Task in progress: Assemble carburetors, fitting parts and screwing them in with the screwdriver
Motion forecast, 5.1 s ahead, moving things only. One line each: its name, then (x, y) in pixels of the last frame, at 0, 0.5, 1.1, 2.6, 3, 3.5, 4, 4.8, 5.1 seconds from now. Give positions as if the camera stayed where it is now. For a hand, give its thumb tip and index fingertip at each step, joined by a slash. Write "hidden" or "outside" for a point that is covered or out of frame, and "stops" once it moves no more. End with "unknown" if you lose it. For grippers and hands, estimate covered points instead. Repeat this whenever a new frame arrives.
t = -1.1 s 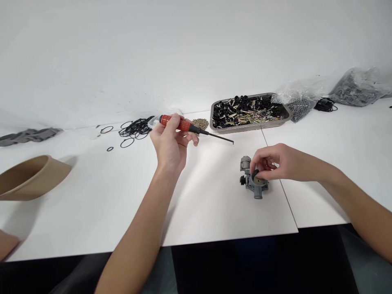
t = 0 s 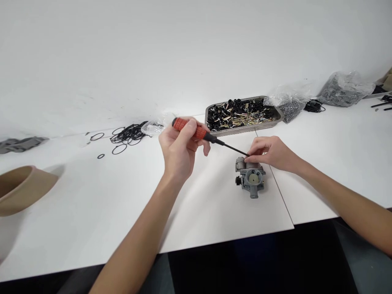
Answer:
red-handled screwdriver: (207, 136) (228, 106) (204, 102) (253, 136) (260, 131) (267, 134) (264, 133) (267, 137) (266, 138)
small brass screw: (248, 156) (255, 144) (250, 158) hidden hidden hidden hidden hidden hidden
left hand: (200, 111)/(198, 126) (234, 83)/(229, 99) (213, 71)/(211, 96) (266, 127)/(277, 105) (275, 132)/(269, 82) (275, 149)/(286, 83) (280, 141)/(282, 75) (277, 144)/(284, 78) (280, 142)/(285, 72)
right hand: (242, 161)/(248, 159) (250, 147)/(255, 149) (256, 194)/(235, 165) (273, 150)/(257, 134) (254, 104)/(251, 122) (260, 86)/(297, 104) (255, 67)/(300, 100) (242, 103)/(268, 109) (244, 107)/(287, 109)

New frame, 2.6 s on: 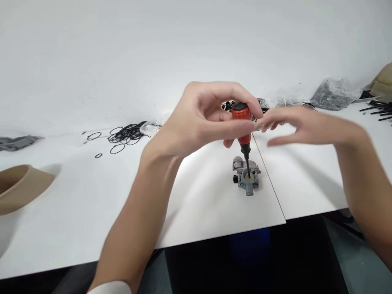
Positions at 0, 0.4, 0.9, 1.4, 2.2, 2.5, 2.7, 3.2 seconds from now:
red-handled screwdriver: (244, 139) (250, 135) (256, 137) (253, 137) (256, 140) (255, 140) (248, 140) (254, 139)
left hand: (255, 132)/(264, 113) (262, 135)/(257, 94) (263, 150)/(271, 94) (267, 143)/(268, 88) (264, 146)/(268, 92) (266, 144)/(269, 87) (271, 150)/(266, 92) (266, 136)/(270, 100)
right hand: (263, 151)/(250, 137) (244, 112)/(242, 127) (249, 98)/(279, 113) (244, 83)/(283, 109) (234, 112)/(257, 116) (235, 115)/(272, 116) (237, 125)/(248, 134) (264, 152)/(262, 131)

